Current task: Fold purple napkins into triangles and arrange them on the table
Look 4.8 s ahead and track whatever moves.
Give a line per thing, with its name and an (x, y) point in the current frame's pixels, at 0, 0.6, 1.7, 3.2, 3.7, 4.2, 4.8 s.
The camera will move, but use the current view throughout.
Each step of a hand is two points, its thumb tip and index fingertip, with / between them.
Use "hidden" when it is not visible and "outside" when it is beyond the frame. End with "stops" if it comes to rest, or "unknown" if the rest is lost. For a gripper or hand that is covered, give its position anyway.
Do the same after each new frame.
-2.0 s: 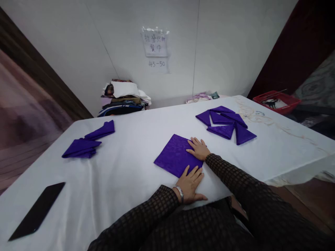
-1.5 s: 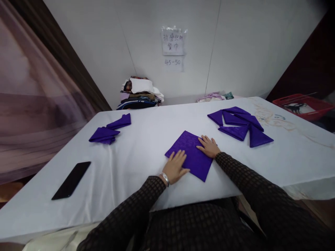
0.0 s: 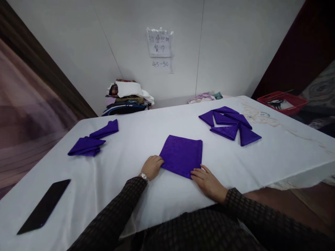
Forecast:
purple napkin: (182, 155) (169, 154) (182, 155) stops
left hand: (158, 165)/(165, 164) (181, 173)/(186, 167) (173, 179)/(180, 175) (166, 159)/(165, 154) (161, 159)/(159, 153) (159, 161)/(159, 156) (158, 161)/(159, 156)
right hand: (197, 181)/(189, 179) (191, 166)/(180, 157) (190, 182)/(182, 170) (186, 147)/(189, 151) (187, 146)/(188, 148) stops

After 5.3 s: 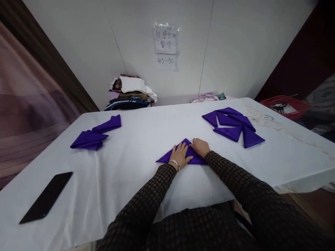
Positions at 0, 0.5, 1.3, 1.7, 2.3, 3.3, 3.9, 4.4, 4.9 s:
right hand: (190, 144)/(193, 143) (177, 159)/(177, 148) (201, 169)/(199, 154) (209, 172)/(207, 156) (193, 168)/(193, 151) (179, 154)/(181, 143) (179, 154)/(182, 144) unknown

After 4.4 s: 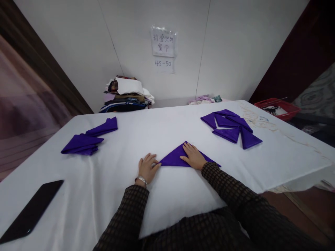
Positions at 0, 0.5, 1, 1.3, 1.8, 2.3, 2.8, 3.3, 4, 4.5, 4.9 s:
purple napkin: (185, 157) (185, 156) (185, 162) (186, 161) (186, 158) (188, 159) (189, 157) (189, 158) (188, 159) (195, 168) (198, 169)
left hand: (159, 163)/(159, 165) (157, 163)/(157, 166) (162, 175)/(162, 177) (187, 167)/(185, 155) (189, 166)/(184, 153) (192, 173)/(187, 157) (191, 173)/(187, 157) (191, 174)/(188, 157) (169, 176)/(177, 174) (193, 176)/(195, 175) (187, 171)/(187, 165)

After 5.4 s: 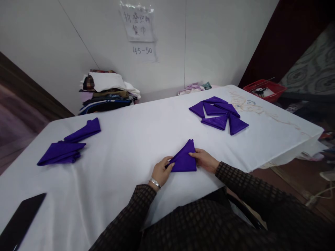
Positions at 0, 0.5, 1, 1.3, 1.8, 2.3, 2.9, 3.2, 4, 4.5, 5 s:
left hand: (174, 163)/(174, 159) (173, 163)/(173, 158) (169, 165)/(167, 158) (169, 165)/(168, 159) (168, 165)/(166, 160) (166, 167)/(164, 161) (166, 168)/(164, 167) (167, 170)/(166, 170) (168, 167)/(167, 173) stops
right hand: (188, 154)/(188, 153) (189, 144)/(189, 144) (189, 145)/(190, 142) (189, 143)/(189, 140) (190, 143)/(188, 137) (190, 143)/(187, 137) (191, 143)/(188, 139) (191, 142)/(189, 139) (190, 142)/(187, 138) (189, 142)/(189, 144) (190, 141)/(189, 144)

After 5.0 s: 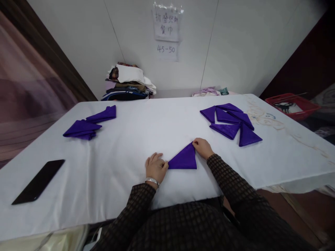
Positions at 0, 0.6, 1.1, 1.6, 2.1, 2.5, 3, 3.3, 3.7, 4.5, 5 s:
left hand: (166, 162)/(166, 168) (165, 163)/(164, 167) (165, 162)/(167, 165) (164, 161)/(166, 154) (191, 168)/(186, 153) (191, 168)/(186, 153) (190, 169)/(188, 152) (191, 169)/(186, 154) (192, 171)/(186, 154) (189, 175)/(188, 156) (174, 162)/(181, 156)
right hand: (194, 143)/(193, 145) (195, 143)/(193, 144) (195, 143)/(193, 144) (194, 142)/(193, 142) (193, 143)/(193, 143) (192, 140)/(190, 138) (174, 161)/(173, 149) (178, 152)/(177, 142) (181, 149)/(179, 139) (198, 155)/(188, 149) (198, 155)/(189, 147)

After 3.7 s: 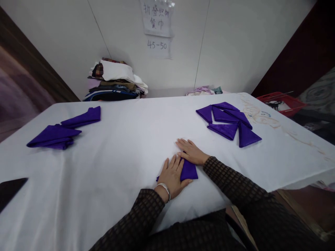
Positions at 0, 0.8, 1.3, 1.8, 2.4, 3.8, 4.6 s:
purple napkin: (184, 167) (186, 168) (181, 164) (172, 155) (175, 157) (170, 158) (170, 159)
left hand: (192, 180)/(184, 159) (189, 185)/(186, 162) (171, 171)/(179, 163) (164, 159)/(164, 152) (174, 168)/(173, 155) (162, 172)/(158, 157) (150, 171)/(152, 167)
right hand: (178, 154)/(175, 143) (198, 160)/(186, 153) (198, 160)/(187, 152) (192, 158)/(188, 156) (194, 158)/(199, 157) (179, 172)/(177, 155) unknown

